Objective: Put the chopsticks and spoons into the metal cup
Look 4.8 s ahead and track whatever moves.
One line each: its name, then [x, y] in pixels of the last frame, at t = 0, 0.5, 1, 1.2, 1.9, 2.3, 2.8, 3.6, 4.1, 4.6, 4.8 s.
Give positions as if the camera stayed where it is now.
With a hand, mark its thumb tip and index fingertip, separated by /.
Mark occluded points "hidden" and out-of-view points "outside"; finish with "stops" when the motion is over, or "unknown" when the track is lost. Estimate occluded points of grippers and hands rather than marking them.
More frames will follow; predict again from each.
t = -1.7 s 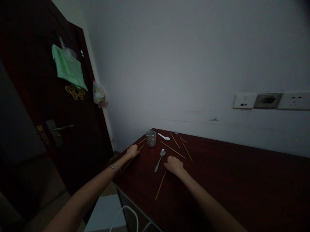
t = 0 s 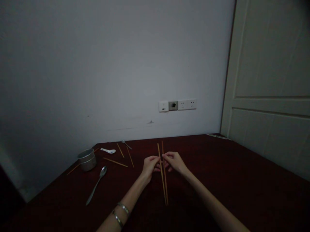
brown wooden chopstick: [162, 174] [159, 176] [158, 177] [159, 178] [160, 180] [159, 178] [156, 173] [156, 175] [155, 174] [151, 180] [149, 182]
brown wooden chopstick: [165, 173] [162, 175] [163, 175] [162, 176] [162, 178] [161, 175] [158, 171] [157, 174] [156, 174] [152, 179] [151, 182]
left hand: [160, 157]/[161, 160] [159, 160]/[160, 162] [160, 162]/[161, 162] [161, 162]/[161, 162] [161, 161]/[161, 162] [159, 160]/[158, 160] [156, 158]/[153, 158] [156, 158]/[154, 159] [157, 157]/[153, 161] [152, 163]/[151, 167] [150, 165]/[149, 169]
right hand: [162, 155]/[162, 159] [160, 159]/[159, 162] [161, 159]/[160, 161] [160, 159]/[159, 161] [159, 159]/[159, 163] [159, 159]/[159, 166] [153, 170]/[154, 175] [153, 174]/[155, 179] [151, 174]/[153, 179] [148, 178]/[150, 184] [147, 180]/[148, 186]

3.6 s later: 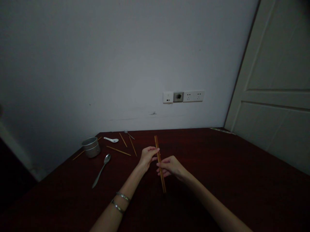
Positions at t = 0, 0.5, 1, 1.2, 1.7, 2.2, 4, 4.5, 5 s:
brown wooden chopstick: [159, 164] [159, 164] [154, 169] [152, 171] [141, 178] stops
brown wooden chopstick: [161, 164] [160, 164] [156, 168] [154, 171] [143, 178] stops
light wooden chopstick: [133, 146] [133, 146] [133, 146] [133, 146] [133, 146] [133, 146] [133, 148] [134, 148] [141, 140]
left hand: [160, 149]/[157, 150] [160, 148]/[156, 151] [155, 153]/[154, 157] [153, 155]/[152, 159] [145, 163]/[142, 167] [146, 164]/[142, 166] unknown
right hand: [156, 164]/[158, 168] [155, 163]/[157, 168] [151, 167]/[153, 172] [150, 168]/[151, 174] [160, 158]/[161, 163] [161, 157]/[161, 163] [132, 145]/[134, 143] [131, 145]/[133, 142] [139, 136]/[140, 138]

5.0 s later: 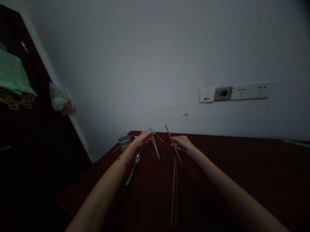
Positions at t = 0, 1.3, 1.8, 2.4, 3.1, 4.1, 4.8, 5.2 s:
light wooden chopstick: hidden [189, 166] [189, 166] [189, 167] [187, 170] [185, 186] [187, 191] [186, 189]
light wooden chopstick: [173, 144] [191, 167] [192, 168] [191, 169] [190, 172] [186, 188] [188, 192] [189, 192]
right hand: [171, 139]/[172, 141] [188, 159]/[185, 159] [188, 159]/[187, 159] [189, 160]/[187, 160] [189, 164]/[190, 165] [219, 172]/[218, 175] [218, 174]/[216, 175] [215, 172]/[214, 172]

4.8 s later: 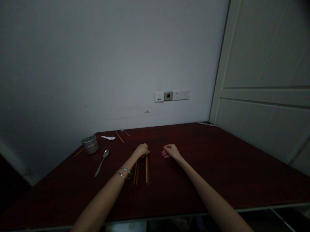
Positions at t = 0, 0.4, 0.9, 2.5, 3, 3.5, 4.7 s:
pale bamboo chopstick: [84, 149] [84, 149] hidden hidden [73, 137] [93, 111] [151, 141]
pale bamboo chopstick: [120, 137] [120, 137] hidden [119, 136] [123, 134] [140, 125] [153, 141]
left hand: [148, 153]/[147, 156] [149, 152]/[147, 154] [133, 125]/[129, 132] unknown
right hand: [164, 147]/[163, 148] [162, 146]/[162, 147] [155, 139]/[154, 139] [120, 139]/[121, 138] [124, 136]/[125, 135] [141, 126]/[141, 126] [153, 141]/[154, 142]

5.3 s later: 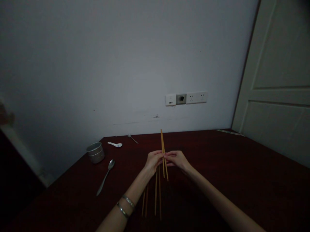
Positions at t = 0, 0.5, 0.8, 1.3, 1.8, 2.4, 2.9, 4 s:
pale bamboo chopstick: [163, 154] [162, 153] [164, 155] [165, 163] [164, 175] [164, 181] [164, 188] [164, 186]
pale bamboo chopstick: [165, 155] [164, 155] [166, 157] [167, 164] [166, 177] [165, 183] [166, 190] [166, 188]
left hand: [166, 155]/[166, 153] [165, 153]/[163, 150] [167, 154]/[166, 152] [168, 156]/[165, 159] [166, 167]/[163, 171] [166, 173]/[164, 175] [165, 179]/[163, 182] [150, 168]/[146, 171]
right hand: [163, 157]/[165, 157] [168, 144]/[168, 144] [164, 143]/[164, 143] [163, 149]/[164, 150] [162, 160]/[164, 161] [166, 158]/[168, 163] [168, 161]/[169, 164] [161, 170]/[163, 169]

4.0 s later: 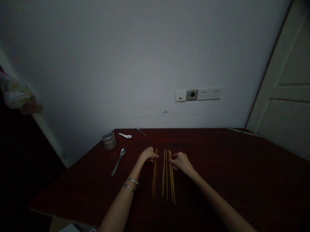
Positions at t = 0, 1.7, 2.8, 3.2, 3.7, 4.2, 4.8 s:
metal spoon with a thin handle: [141, 132] [141, 132] [146, 126] [159, 131] [170, 145] [173, 141] [175, 144]
left hand: [158, 158]/[154, 161] [114, 144]/[112, 148] [128, 136]/[128, 140] [151, 128]/[152, 128] [170, 147]/[172, 147] [172, 144]/[174, 145] [176, 145]/[177, 147]
right hand: [169, 161]/[170, 161] [143, 133]/[144, 132] [149, 127]/[151, 128] [164, 132]/[164, 133] [176, 146]/[177, 146] [181, 132]/[177, 127] [179, 127]/[179, 127]

